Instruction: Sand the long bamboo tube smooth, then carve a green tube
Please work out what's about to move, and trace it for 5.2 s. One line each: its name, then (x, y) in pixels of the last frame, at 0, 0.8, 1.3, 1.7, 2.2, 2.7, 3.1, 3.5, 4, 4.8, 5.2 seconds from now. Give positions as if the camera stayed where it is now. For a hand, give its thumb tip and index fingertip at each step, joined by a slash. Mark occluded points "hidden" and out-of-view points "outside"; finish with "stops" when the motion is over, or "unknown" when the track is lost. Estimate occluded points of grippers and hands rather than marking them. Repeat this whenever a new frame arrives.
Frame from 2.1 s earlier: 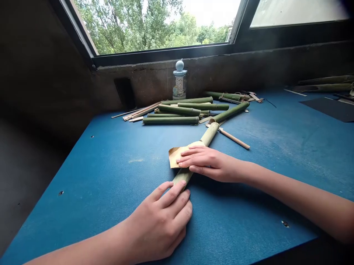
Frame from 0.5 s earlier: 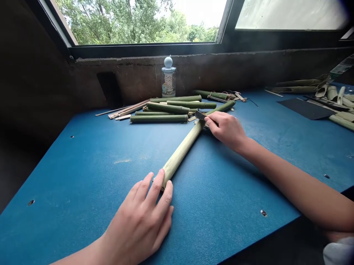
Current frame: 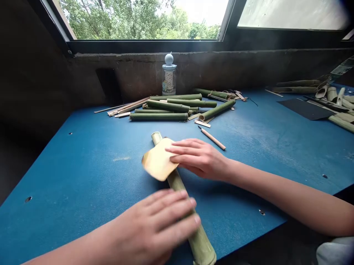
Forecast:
long pale bamboo tube: (178, 188) (143, 177) (159, 158) (163, 163) (163, 169) (170, 168) (172, 164) (172, 163) (173, 162) (175, 166) (175, 167)
yellow-backed sandpaper piece: (160, 160) (178, 141) (187, 128) (184, 135) (187, 131) (175, 149) (172, 151) (172, 151) (185, 128) (172, 149) (174, 143)
left hand: (175, 238)/(198, 219) (160, 184)/(151, 162) (148, 179)/(140, 177) (151, 182)/(148, 173) (144, 200)/(146, 179) (158, 199)/(170, 174) (156, 198)/(173, 178) (157, 198)/(173, 179) (160, 193)/(172, 175) (162, 203)/(177, 183) (163, 203)/(177, 184)
right hand: (182, 160)/(172, 161) (182, 152)/(171, 144) (189, 139)/(175, 130) (179, 149)/(169, 145) (179, 144)/(171, 137) (176, 160)/(166, 155) (175, 157)/(164, 157) (176, 154)/(166, 155) (176, 145)/(169, 148) (174, 151)/(166, 155) (175, 151)/(167, 152)

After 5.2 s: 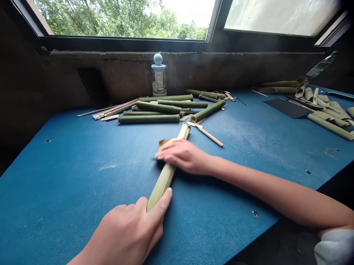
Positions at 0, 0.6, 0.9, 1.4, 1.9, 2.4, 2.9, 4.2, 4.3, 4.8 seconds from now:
yellow-backed sandpaper piece: (166, 148) (166, 151) (176, 139) (178, 136) (184, 128) (183, 129) (181, 132) (168, 158) stops
wooden-handled carving knife: (210, 136) (210, 136) (219, 131) (227, 119) stops
left hand: (155, 215)/(170, 192) (141, 212)/(156, 189) (143, 215)/(160, 194) (156, 212)/(169, 190) (149, 210)/(169, 192) (147, 215)/(169, 197) (151, 219)/(172, 198) (154, 219)/(172, 197) (155, 218)/(171, 196) (155, 217)/(169, 193)
right hand: (166, 156)/(158, 157) (171, 151)/(164, 154) (174, 140)/(170, 144) (179, 141)/(172, 144) (181, 134)/(175, 137) (180, 136)/(175, 140) (180, 137)/(173, 141) (168, 161)/(161, 164) (167, 163)/(161, 166) (168, 165)/(161, 168)

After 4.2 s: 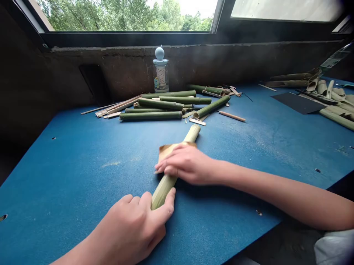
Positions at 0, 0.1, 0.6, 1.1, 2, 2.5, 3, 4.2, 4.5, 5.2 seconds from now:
long pale bamboo tube: (171, 174) (172, 171) (170, 171) (166, 168) (169, 155) (168, 154) (167, 154) (167, 152) (167, 152) (165, 154)
yellow-backed sandpaper piece: (170, 155) (169, 153) (170, 154) (168, 151) (170, 140) (176, 131) (156, 165) (176, 133) (177, 131) (171, 141)
left hand: (156, 214)/(173, 193) (157, 214)/(173, 193) (157, 213)/(171, 190) (156, 208)/(163, 182) (155, 192)/(138, 195) (152, 189)/(137, 194) (150, 186)/(142, 195) (151, 183)/(136, 199) stops
right hand: (169, 158)/(163, 161) (169, 160)/(162, 163) (169, 162)/(162, 165) (169, 157)/(160, 158) (168, 149)/(163, 153) (168, 150)/(161, 150) (165, 171)/(151, 169) (170, 154)/(160, 153) stops

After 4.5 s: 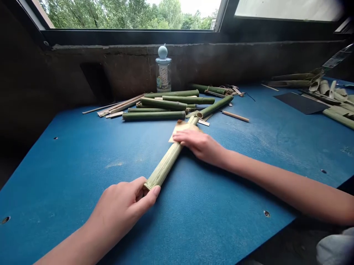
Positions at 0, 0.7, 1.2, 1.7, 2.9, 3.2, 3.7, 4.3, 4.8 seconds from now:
long pale bamboo tube: (172, 154) (170, 156) hidden hidden (166, 168) (171, 171) (171, 172) (167, 169) (161, 164)
yellow-backed sandpaper piece: (183, 133) (177, 143) (215, 111) (214, 117) (194, 131) (194, 130) (192, 129) (173, 156) (201, 115)
right hand: (177, 154)/(166, 153) (177, 156)/(166, 154) (219, 98)/(208, 102) (210, 105)/(204, 108) (184, 145)/(174, 143) (187, 139)/(178, 139) (188, 137)/(179, 133) (176, 169)/(161, 164) (199, 122)/(193, 121)

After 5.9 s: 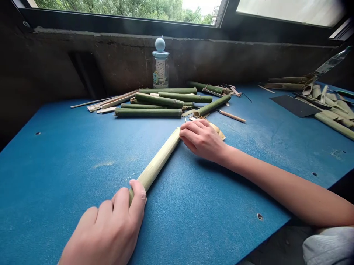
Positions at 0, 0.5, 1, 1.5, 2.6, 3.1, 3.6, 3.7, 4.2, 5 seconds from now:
long pale bamboo tube: (155, 166) (155, 167) (154, 167) (155, 167) (155, 176) (155, 175) (154, 173) (154, 171) (160, 169) (160, 171)
thin bamboo fiber: hidden hidden hidden (173, 161) hidden (131, 164) (78, 137) (56, 136) hidden hidden
left hand: (126, 207)/(132, 186) (124, 209)/(133, 186) (124, 208)/(134, 185) (127, 206)/(132, 185) (160, 195)/(167, 175) (145, 177)/(151, 182) (76, 158)/(56, 182) (72, 156)/(60, 174) (162, 169)/(153, 172) (166, 169)/(156, 167)
right hand: (183, 136)/(181, 137) (183, 144)/(181, 147) (182, 145)/(181, 146) (192, 150)/(196, 153) (148, 174)/(151, 177) (176, 168)/(170, 161) (175, 165)/(169, 157) (174, 166)/(168, 157) stops

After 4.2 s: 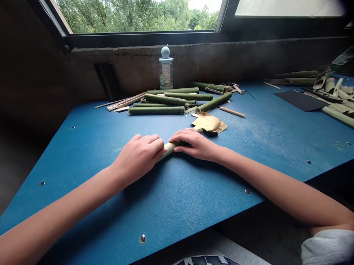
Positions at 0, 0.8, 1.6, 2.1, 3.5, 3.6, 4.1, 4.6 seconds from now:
long pale bamboo tube: (164, 151) (164, 152) (161, 152) (165, 149) (156, 153) (156, 154) (158, 153) (157, 158)
yellow-backed sandpaper piece: (209, 123) (209, 123) (209, 123) (209, 123) (191, 116) (183, 122) (157, 151) (179, 119)
left hand: (166, 149)/(159, 153) (168, 149)/(162, 149) (145, 155)/(137, 159) (162, 148)/(157, 151) (142, 174)/(129, 180) (142, 174)/(130, 179) (143, 174)/(131, 181) (145, 181)/(133, 186)
right hand: (174, 150)/(169, 144) (174, 150)/(170, 145) (178, 147)/(172, 143) (182, 143)/(176, 138) (194, 118)/(188, 115) (182, 132)/(174, 123) (165, 153)/(153, 145) (174, 132)/(165, 131)

